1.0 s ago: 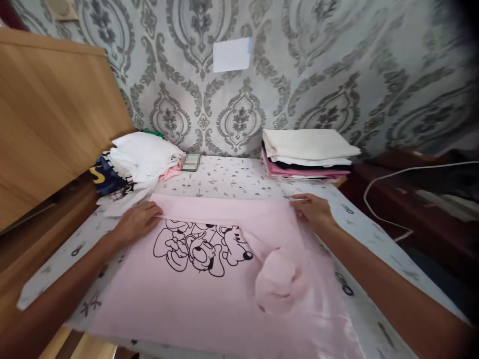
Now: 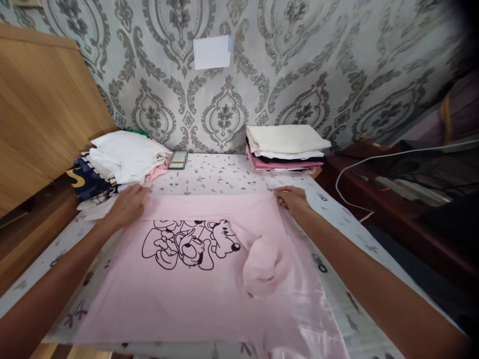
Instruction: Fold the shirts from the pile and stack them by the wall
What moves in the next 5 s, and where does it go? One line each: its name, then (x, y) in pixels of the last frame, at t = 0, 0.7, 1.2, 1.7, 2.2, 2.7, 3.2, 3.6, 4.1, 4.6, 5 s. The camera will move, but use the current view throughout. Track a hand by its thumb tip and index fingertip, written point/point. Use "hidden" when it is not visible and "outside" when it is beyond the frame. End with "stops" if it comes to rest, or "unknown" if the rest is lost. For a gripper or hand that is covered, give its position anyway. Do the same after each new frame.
left hand: (142, 204)/(153, 196) (173, 207)/(178, 201) (160, 211)/(163, 197) (176, 214)/(181, 200) (261, 275)/(263, 282) (259, 320)/(256, 327) (246, 259)/(228, 261) (239, 271)/(235, 256) (226, 254)/(220, 227) (212, 243)/(209, 222) (229, 238)/(232, 227)
right hand: (273, 193)/(276, 192) (269, 191)/(266, 188) (253, 203)/(255, 190) (269, 206)/(261, 199) (261, 229)/(253, 218) (266, 228)/(258, 220) (287, 284)/(274, 276) (269, 254)/(255, 257) (247, 231)/(234, 228) (246, 225)/(235, 216) (248, 220)/(237, 215)

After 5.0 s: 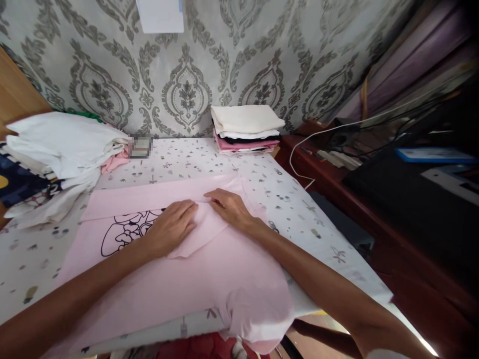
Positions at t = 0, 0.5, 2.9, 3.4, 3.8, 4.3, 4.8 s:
pink T-shirt with cartoon print: (174, 244) (172, 242) (157, 221) (162, 219) (163, 220) (168, 219) (170, 218)
left hand: (194, 219)/(198, 208) (189, 245)/(190, 210) unknown
right hand: (213, 200)/(202, 196) (225, 228)/(218, 205) (257, 222)/(269, 236) (269, 234)/(266, 236) (275, 229)/(270, 233) (276, 237)/(272, 239) (270, 232)/(267, 231)

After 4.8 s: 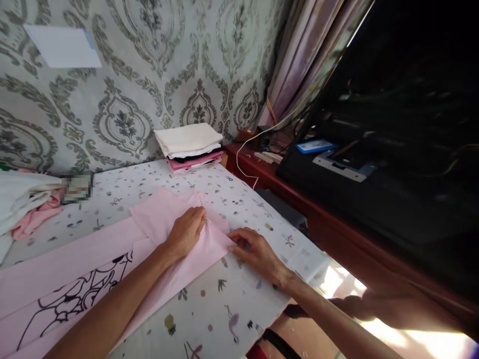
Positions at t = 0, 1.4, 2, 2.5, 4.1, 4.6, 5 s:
pink T-shirt with cartoon print: (120, 271) (131, 261) (135, 265) (122, 273) (134, 260) (135, 260) (124, 268)
left hand: (203, 218)/(203, 224) (153, 178)/(154, 179) (101, 238)/(100, 241) outside outside outside outside
right hand: (229, 244)/(228, 243) (233, 240)/(238, 247) (226, 242)/(234, 247) (219, 246)/(232, 247) unknown

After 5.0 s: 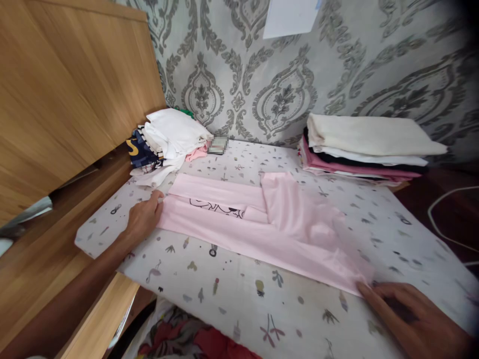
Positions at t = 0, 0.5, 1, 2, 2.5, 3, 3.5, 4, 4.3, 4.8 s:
left hand: (161, 202)/(163, 198) (173, 196)/(171, 200) (195, 221)/(202, 203) (291, 184)/(303, 185) (290, 163)/(297, 163) unknown
right hand: (356, 282)/(369, 292) (359, 283)/(370, 296) (365, 281)/(374, 299) (367, 265)/(349, 253) (363, 269)/(333, 245) (362, 268)/(333, 246) (357, 266)/(334, 245) (353, 265)/(329, 249) (305, 241)/(293, 224) (302, 241)/(287, 229)

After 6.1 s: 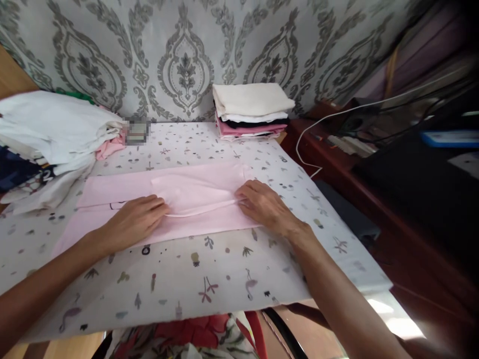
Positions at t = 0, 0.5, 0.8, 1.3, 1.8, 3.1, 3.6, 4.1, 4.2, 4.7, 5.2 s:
pink T-shirt with cartoon print: (168, 202) (168, 201) (168, 202) (166, 202) (161, 208) (171, 210) (173, 210) (174, 211) (175, 211) (179, 211) (183, 210)
left hand: (164, 214)/(166, 219) (155, 214)/(161, 221) (165, 220)/(165, 222) (196, 189)/(195, 181) (204, 250)/(198, 247) unknown
right hand: (244, 201)/(236, 200) (255, 197)/(246, 200) (256, 198)/(245, 199) (244, 191)/(249, 193) (237, 183)/(242, 183) (238, 181)/(240, 182) (237, 179)/(242, 181) (238, 179)/(243, 181) (238, 179)/(243, 181) (238, 178)/(242, 180) (237, 176)/(238, 175)

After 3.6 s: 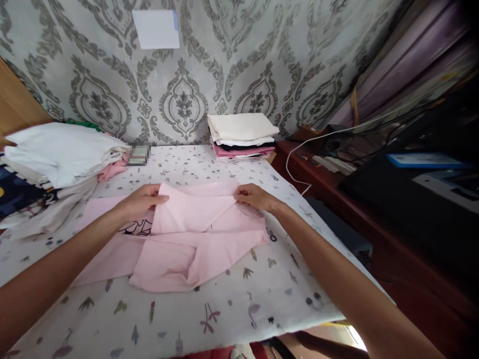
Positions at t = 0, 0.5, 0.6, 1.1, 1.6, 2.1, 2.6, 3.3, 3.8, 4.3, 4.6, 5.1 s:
pink T-shirt with cartoon print: (172, 231) (174, 232) (174, 232) (179, 231) (182, 230) (168, 231) (159, 231) (165, 230) (166, 226) (166, 225) stops
left hand: (173, 197)/(172, 194) (173, 193)/(173, 191) (170, 192)/(170, 189) (164, 208)/(161, 202) (156, 207)/(153, 201) (170, 215)/(175, 201) (174, 289)/(175, 296) (189, 209)/(180, 211) (182, 207)/(184, 196) (165, 216)/(169, 204) (157, 208)/(158, 196) (153, 234)/(131, 247)
right hand: (233, 199)/(238, 200) (234, 198)/(239, 200) (234, 198)/(239, 200) (234, 197)/(238, 200) (233, 195)/(234, 194) (195, 224)/(199, 222) (245, 255)/(236, 242) (244, 222)/(241, 219) (246, 229)/(240, 217) (246, 221)/(238, 216) (248, 218)/(241, 217) (235, 219)/(228, 221)

